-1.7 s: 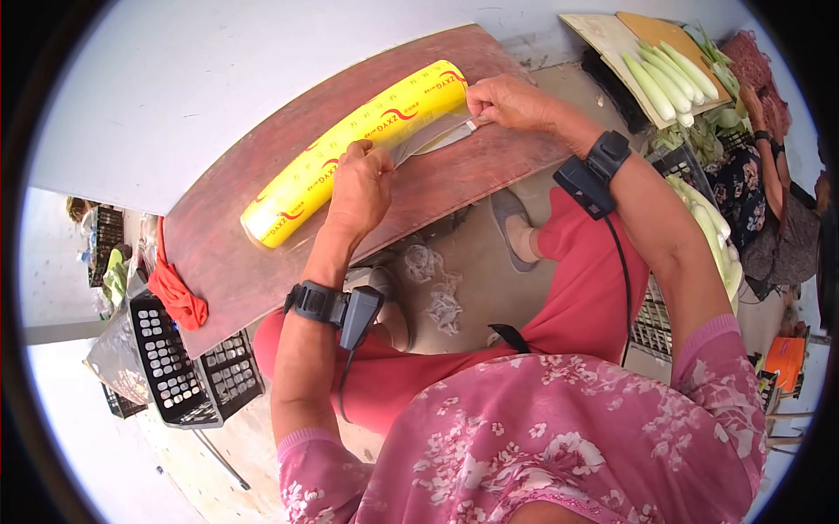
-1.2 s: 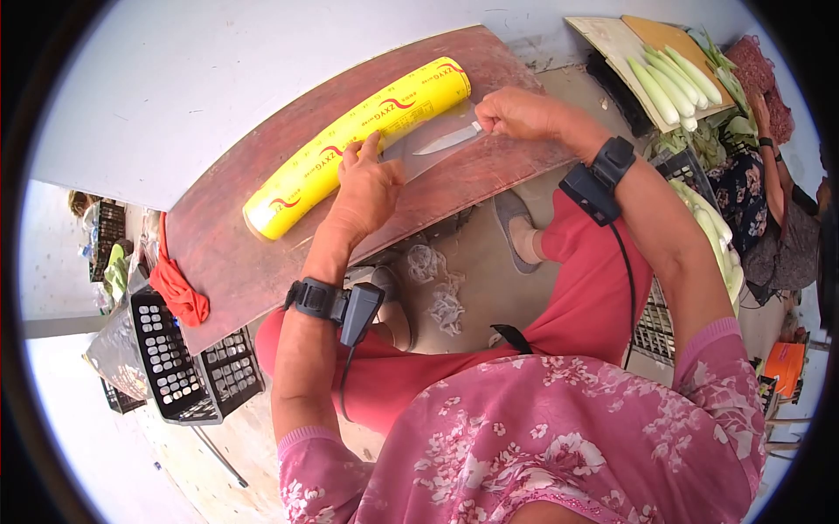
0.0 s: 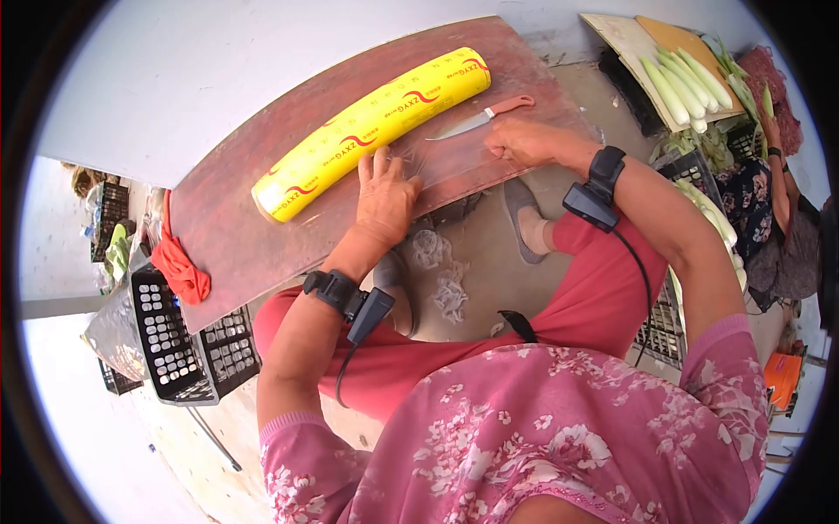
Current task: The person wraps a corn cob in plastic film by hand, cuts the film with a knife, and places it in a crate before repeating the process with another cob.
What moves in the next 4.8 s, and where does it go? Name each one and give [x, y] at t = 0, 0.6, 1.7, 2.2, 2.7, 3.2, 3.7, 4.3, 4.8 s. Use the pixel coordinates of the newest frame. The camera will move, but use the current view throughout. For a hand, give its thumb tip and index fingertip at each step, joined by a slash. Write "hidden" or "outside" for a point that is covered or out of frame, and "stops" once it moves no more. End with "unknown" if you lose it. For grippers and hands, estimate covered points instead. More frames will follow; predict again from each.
left hand: [403, 197]/[411, 192] [414, 201]/[417, 199] [420, 249]/[421, 207] [425, 229]/[429, 201] [421, 240]/[426, 209] [422, 210]/[437, 175] [432, 206]/[440, 191] [439, 219]/[453, 184] [443, 245]/[443, 200]
right hand: [510, 156]/[507, 149] [512, 157]/[511, 150] [536, 186]/[512, 164] [537, 191]/[510, 164] [533, 190]/[500, 169] [529, 191]/[499, 171] [534, 194]/[504, 173] stops

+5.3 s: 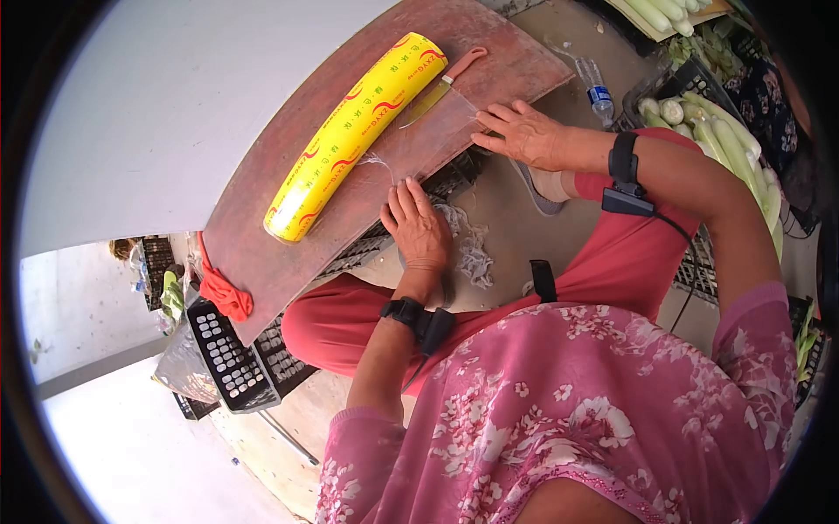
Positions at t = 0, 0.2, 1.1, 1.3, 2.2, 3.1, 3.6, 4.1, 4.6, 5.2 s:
pale green corn cob: hidden hidden hidden hidden hidden outside outside outside outside [396, 120]
left hand: [438, 212]/[410, 177] [435, 197]/[412, 166] [415, 175]/[419, 155] [432, 163]/[452, 131] [483, 161]/[461, 109] [471, 165]/[474, 120] [472, 160]/[474, 119] [468, 157]/[473, 118] [459, 159]/[469, 119] [461, 156]/[465, 120]
right hand: [514, 149]/[476, 135] [515, 149]/[476, 135] [516, 151]/[475, 136] [515, 153]/[477, 138] [508, 150]/[479, 136] [584, 49]/[562, 29] [666, 20]/[673, 5] [658, 9]/[674, 3] [573, 2]/outside [449, 107]/[431, 88]

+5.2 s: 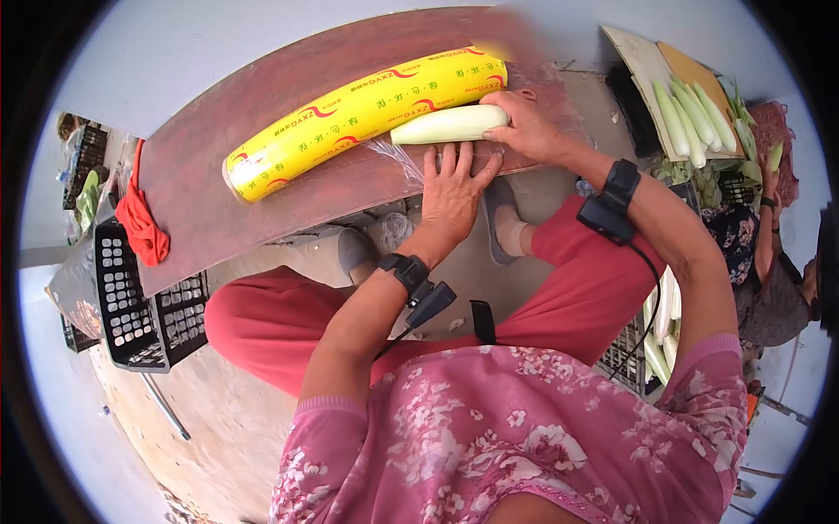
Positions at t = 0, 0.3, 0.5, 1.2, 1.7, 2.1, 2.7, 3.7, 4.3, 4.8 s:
pale green corn cob: [452, 124] [447, 129] [448, 132] [457, 147] [461, 144] [463, 144] [462, 142] [461, 144] [456, 137] [451, 136]
left hand: [472, 186]/[497, 155] [475, 185]/[498, 155] [475, 189]/[497, 160] [423, 199]/[407, 172] [408, 182]/[406, 176] [392, 160]/[387, 159] [385, 140]/[380, 143] [391, 162]/[385, 162] [383, 141]/[376, 148] [387, 149]/[381, 133]
right hand: [488, 135]/[481, 108] [486, 135]/[478, 110] [485, 137]/[476, 111] [491, 149]/[475, 118] [490, 150]/[473, 117] [491, 150]/[474, 118] [487, 161]/[464, 125] [479, 152]/[457, 124] [459, 157]/[454, 118] [459, 149]/[453, 119]

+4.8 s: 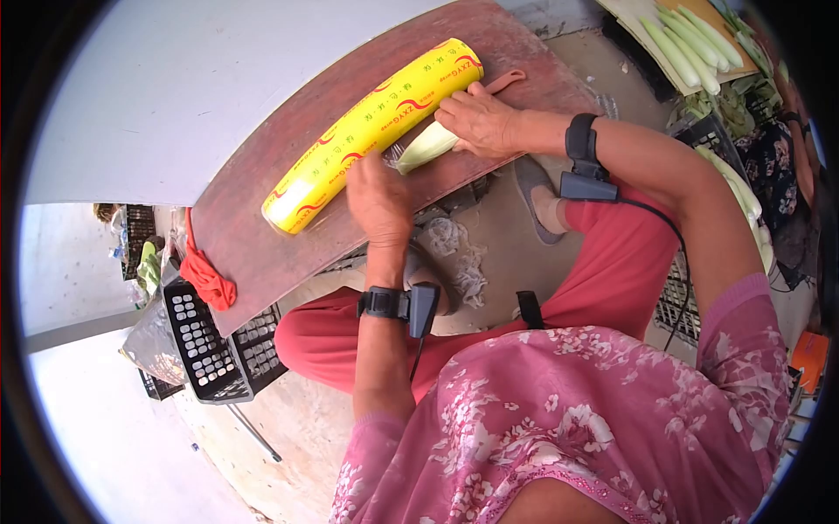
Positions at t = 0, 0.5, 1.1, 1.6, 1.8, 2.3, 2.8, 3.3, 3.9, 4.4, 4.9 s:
pale green corn cob: [435, 140] [443, 134] [449, 129] [449, 128] [452, 127] [449, 125] [450, 126] [450, 125] [446, 122] [443, 121] [443, 131]
left hand: [392, 167]/[383, 154] [460, 148]/[432, 114] unknown
right hand: [462, 146]/[445, 121] [458, 141]/[444, 118] [499, 145]/[497, 130] [504, 116]/[497, 106] [489, 107]/[485, 98] [495, 139]/[498, 120] [488, 120]/[485, 114] [477, 108]/[490, 100] [458, 95]/[473, 91] [472, 79]/[472, 73] [460, 152]/[432, 114]

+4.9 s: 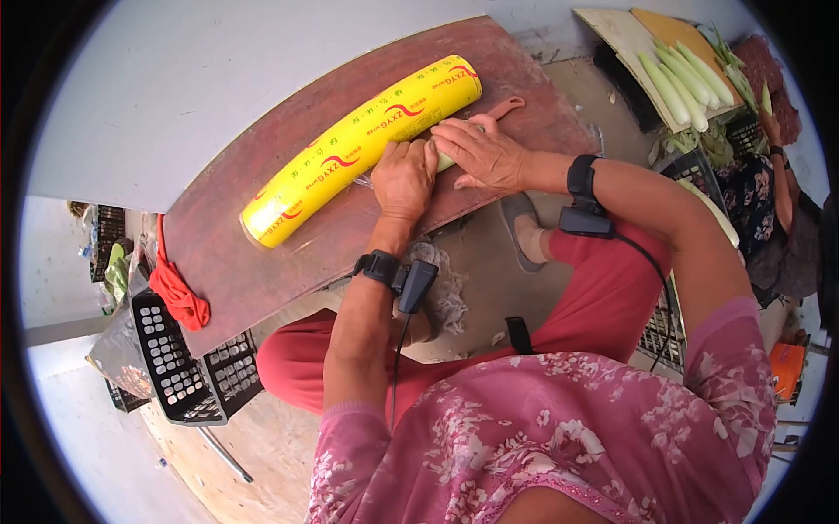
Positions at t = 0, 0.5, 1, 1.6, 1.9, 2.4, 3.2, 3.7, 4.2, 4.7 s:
pale green corn cob: [444, 159] [433, 155] [423, 161] [436, 156] [433, 153] [438, 145] [436, 144] [429, 146] stops
left hand: [433, 143]/[424, 154] [417, 142]/[410, 141] [368, 162]/[367, 156] [450, 177]/[428, 142] [449, 172]/[419, 137] [447, 168]/[418, 137] [437, 166]/[414, 137] [421, 171]/[397, 146] [417, 170]/[394, 150] [410, 173]/[391, 155]
right hand: [458, 181]/[436, 140] [449, 172]/[432, 137] [450, 171]/[439, 142] [449, 161]/[435, 140] [451, 165]/[435, 139] [467, 150]/[447, 119] [465, 153]/[437, 119] [461, 149]/[439, 119] stops

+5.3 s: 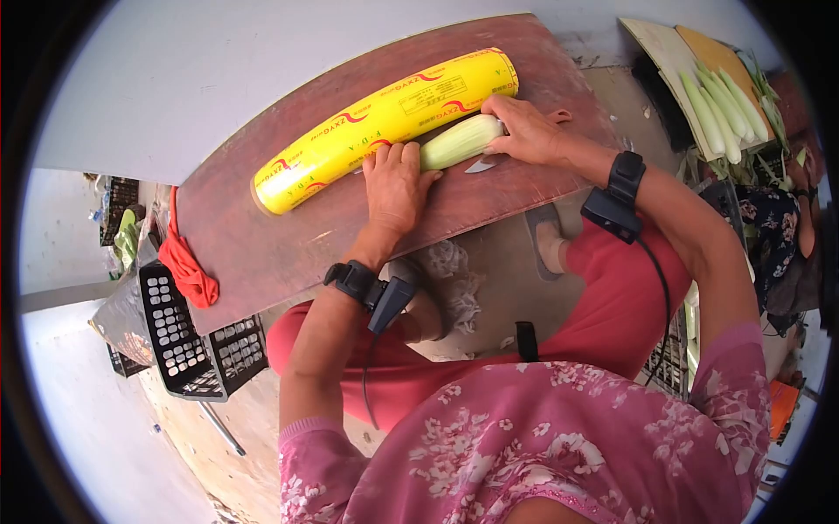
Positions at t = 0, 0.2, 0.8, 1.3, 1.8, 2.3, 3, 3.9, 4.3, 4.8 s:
pale green corn cob: [455, 144] [452, 147] [456, 157] [457, 156] [457, 156] [457, 155] [456, 153] [439, 158] stops
left hand: [435, 175]/[417, 149] [432, 175]/[417, 156] [429, 189]/[419, 164] [424, 192]/[420, 165] [423, 192]/[420, 162] [424, 189]/[420, 163] [423, 187]/[418, 162] [395, 186]/[395, 170] [364, 182]/[371, 170] [431, 198]/[426, 169]
right hand: [490, 147]/[486, 115] [490, 147]/[488, 119] [497, 155]/[502, 137] [504, 132]/[510, 139] [512, 133]/[514, 134] [505, 135]/[501, 116] [508, 160]/[510, 136] [468, 163]/[444, 142] [469, 160]/[441, 138] [469, 161]/[440, 135]

